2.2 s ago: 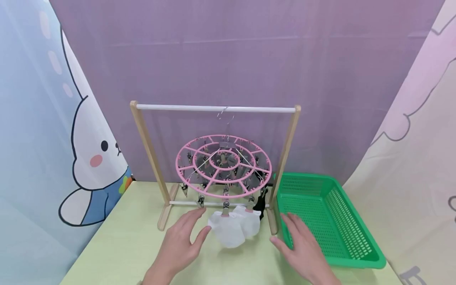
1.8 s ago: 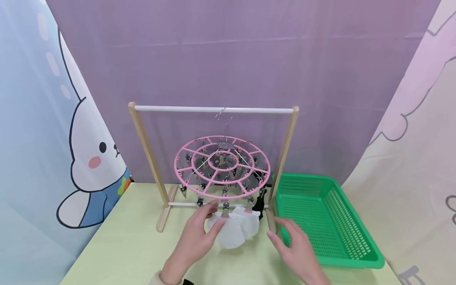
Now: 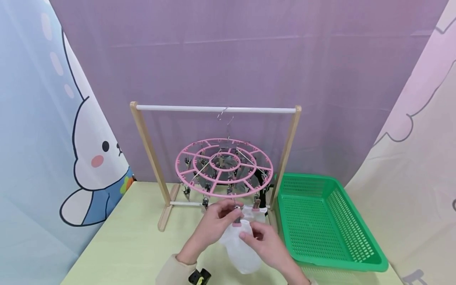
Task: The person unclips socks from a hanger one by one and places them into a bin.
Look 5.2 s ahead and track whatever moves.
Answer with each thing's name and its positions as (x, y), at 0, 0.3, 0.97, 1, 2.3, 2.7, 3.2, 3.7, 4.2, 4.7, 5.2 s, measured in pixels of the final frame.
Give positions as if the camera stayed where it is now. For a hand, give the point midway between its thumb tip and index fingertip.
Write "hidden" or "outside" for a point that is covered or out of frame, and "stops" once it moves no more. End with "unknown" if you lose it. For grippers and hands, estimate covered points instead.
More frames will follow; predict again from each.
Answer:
white sock: (242, 250) (241, 249) (238, 252) (238, 252) (264, 238) (281, 227) (301, 213) (316, 210) (326, 218) (311, 243) (313, 250)
left hand: (241, 210) (241, 211) (239, 214) (239, 215) (225, 210) (221, 208) (213, 205) (208, 202) stops
right hand: (239, 236) (244, 240) (239, 242) (239, 242) (267, 234) (283, 218) (305, 205) (320, 202) (328, 212) (312, 230) (298, 209)

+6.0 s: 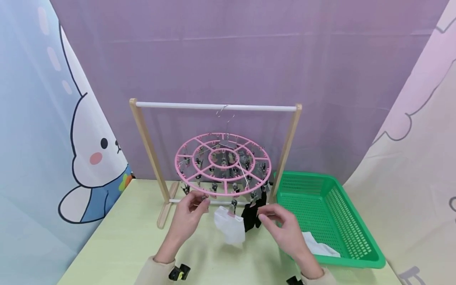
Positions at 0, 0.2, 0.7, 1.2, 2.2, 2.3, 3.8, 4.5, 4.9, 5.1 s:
white sock: (230, 226) (230, 226) (228, 226) (226, 226) (230, 241) (231, 242) (227, 243) (233, 243) (248, 234) (257, 228)
left hand: (207, 199) (208, 199) (207, 200) (207, 201) (219, 209) (223, 210) (227, 211) (214, 204) (209, 202) (205, 201)
right hand: (257, 214) (250, 218) (236, 224) (228, 226) (231, 236) (230, 237) (229, 240) (242, 245) (256, 238) (261, 231)

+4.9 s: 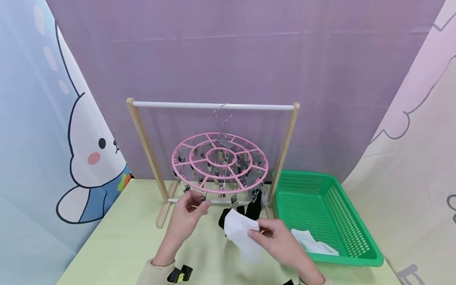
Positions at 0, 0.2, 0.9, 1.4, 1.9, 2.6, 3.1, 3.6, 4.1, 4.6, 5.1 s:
white sock: (242, 234) (251, 228) (315, 199) (331, 198) (331, 213) (316, 230) (336, 232) stops
black sock: (226, 219) (226, 219) (226, 219) (226, 219) (226, 219) (226, 219) (226, 219) (226, 219) (226, 219) (223, 224) (223, 233)
left hand: (207, 201) (203, 200) (199, 196) stops
right hand: (253, 237) (259, 230) (299, 200) (319, 193) (325, 213) (297, 214) (274, 208) (247, 214) (230, 217) (225, 222) (228, 233)

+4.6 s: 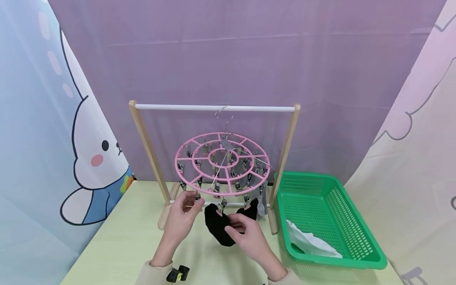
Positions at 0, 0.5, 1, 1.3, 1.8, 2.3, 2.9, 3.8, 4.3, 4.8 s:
black sock: (219, 226) (218, 234) (218, 237) (220, 240) (218, 244) (219, 244) (226, 243) (257, 235) (286, 220) (315, 213)
left hand: (200, 198) (200, 198) (202, 203) (217, 204) (222, 205) (221, 208) (215, 203) (204, 198) (199, 195) (195, 192)
right hand: (223, 223) (225, 234) (226, 238) (226, 240) (228, 241) (228, 239) (233, 243) (270, 236) (292, 220) (326, 212)

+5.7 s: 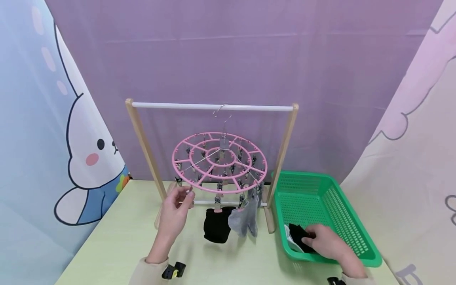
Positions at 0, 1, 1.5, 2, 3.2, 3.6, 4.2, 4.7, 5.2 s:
black sock: (301, 238) (300, 238) (301, 239) (318, 243) stops
black sock: (217, 226) (217, 226) (217, 226) (217, 226) (217, 226) (217, 226) (222, 239) (224, 237) (225, 238)
left hand: (191, 191) (220, 201) (229, 202) (227, 203) (214, 204) (215, 205) (220, 205) (224, 204) (224, 205)
right hand: (306, 241) (296, 235) (294, 230) (291, 211) (250, 218) (237, 219) (227, 222) (223, 226) (224, 228)

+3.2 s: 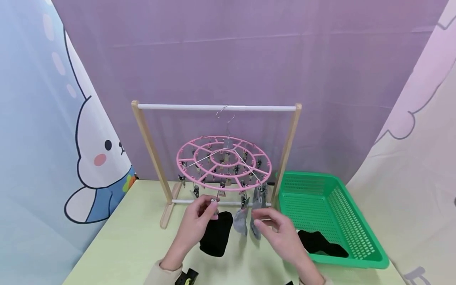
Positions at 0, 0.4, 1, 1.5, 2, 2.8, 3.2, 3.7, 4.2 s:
black sock: (216, 235) (216, 235) (221, 236) (224, 234) (225, 235) (238, 236) (252, 229) (274, 217) (300, 207)
left hand: (217, 203) (218, 205) (223, 205) (227, 204) (227, 205) (218, 201) (212, 199) (206, 195) (202, 195)
right hand: (253, 218) (240, 219) (230, 222) (227, 225) (227, 227) (238, 229) (255, 219) (280, 207) (308, 199)

